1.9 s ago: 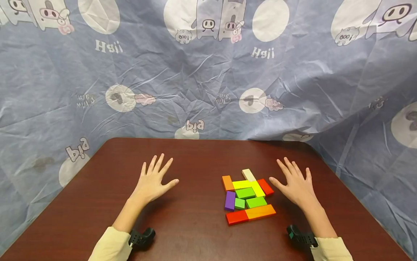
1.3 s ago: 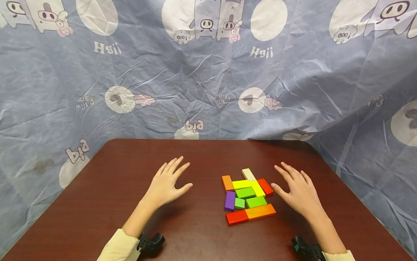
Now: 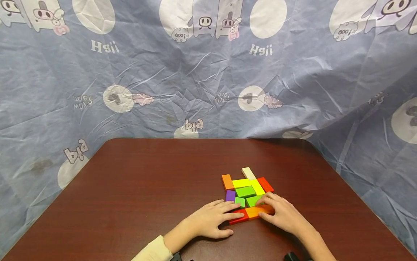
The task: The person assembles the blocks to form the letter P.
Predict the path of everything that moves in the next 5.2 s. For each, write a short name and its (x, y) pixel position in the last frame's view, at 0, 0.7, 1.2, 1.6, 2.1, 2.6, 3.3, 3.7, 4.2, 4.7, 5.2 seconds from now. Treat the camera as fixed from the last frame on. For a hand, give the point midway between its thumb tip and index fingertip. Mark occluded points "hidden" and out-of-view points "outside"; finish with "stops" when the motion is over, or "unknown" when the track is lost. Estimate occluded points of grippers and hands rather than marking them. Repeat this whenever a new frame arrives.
red wooden block: (238, 217) (233, 220) (226, 205) (205, 186) (198, 186) (200, 188) (200, 188) (205, 189) (211, 191) stops
long orange block: (259, 211) (259, 211) (259, 211) (260, 203) (252, 200) (233, 199) (210, 209) (212, 214) stops
left hand: (243, 223) (240, 223) (235, 205) (212, 186) (207, 186) (207, 184) (207, 191) (210, 195) (217, 197) stops
right hand: (262, 211) (261, 214) (261, 214) (263, 205) (252, 202) (232, 201) (209, 210) (214, 207) (217, 212) (217, 212) (222, 205)

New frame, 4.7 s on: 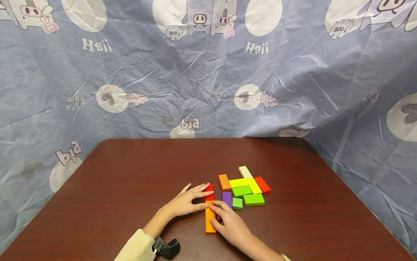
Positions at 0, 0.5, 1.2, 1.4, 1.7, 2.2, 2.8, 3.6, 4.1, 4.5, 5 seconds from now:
short orange block: (225, 182) (225, 182) (223, 180) (223, 176) (218, 173) (208, 175) (209, 176) stops
right hand: (214, 213) (218, 205) (226, 188) (225, 184) (221, 180) (213, 181) (213, 184) unknown

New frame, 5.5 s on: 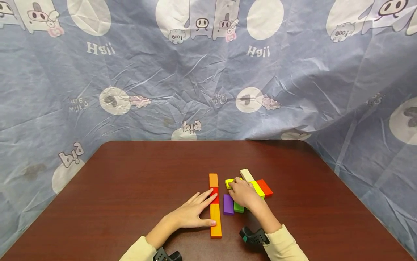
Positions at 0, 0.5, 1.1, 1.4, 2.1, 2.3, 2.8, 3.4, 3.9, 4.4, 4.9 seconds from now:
yellow wooden block: (233, 183) (228, 179) (226, 172) (223, 167) (216, 166) (213, 167) stops
right hand: (234, 189) (229, 189) (228, 182) (227, 176) (220, 174) (219, 175) stops

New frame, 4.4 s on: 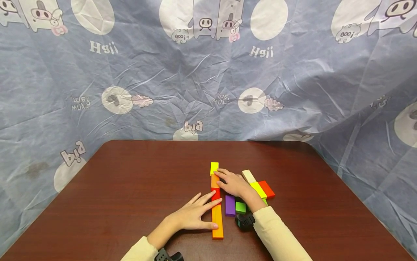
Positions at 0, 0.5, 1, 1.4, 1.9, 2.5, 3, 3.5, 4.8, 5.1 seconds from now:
purple wooden block: (230, 205) (230, 205) (230, 205) (230, 205) (230, 205) (230, 205) (230, 205) (231, 205) (231, 181) (232, 174)
right hand: (220, 178) (219, 178) (220, 178) (222, 180) (223, 181) (226, 182) (233, 193) (234, 212) (233, 188) (235, 180)

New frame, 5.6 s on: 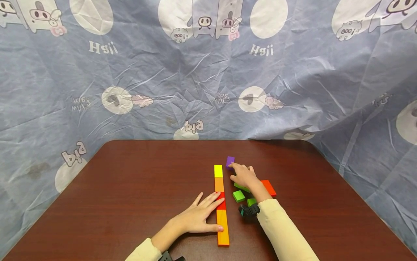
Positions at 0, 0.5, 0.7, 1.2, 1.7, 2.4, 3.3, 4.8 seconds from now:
red wooden block: (220, 201) (220, 201) (220, 201) (220, 201) hidden hidden (222, 209) (222, 209)
long orange block: (222, 228) (222, 228) (222, 228) (222, 228) hidden hidden (225, 239) (225, 239)
purple wooden block: (230, 162) (222, 159) (218, 160) (218, 160) (218, 162) stops
cream wooden block: (250, 175) (250, 175) (250, 175) (250, 175) (250, 175) (250, 175) (247, 172) (234, 168)
right hand: (234, 171) (228, 167) (225, 167) (224, 168) (224, 171) (224, 173) (250, 180) (238, 172)

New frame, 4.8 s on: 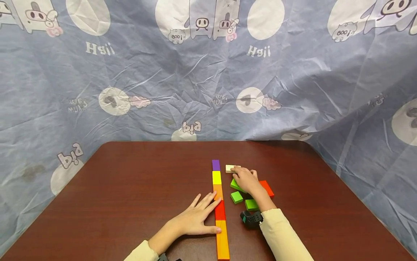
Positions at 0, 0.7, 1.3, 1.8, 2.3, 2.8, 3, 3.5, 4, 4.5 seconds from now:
right hand: (236, 172) (233, 168) (232, 169) (232, 169) (234, 166) (241, 171) (238, 172) (233, 170) (236, 170) (241, 181)

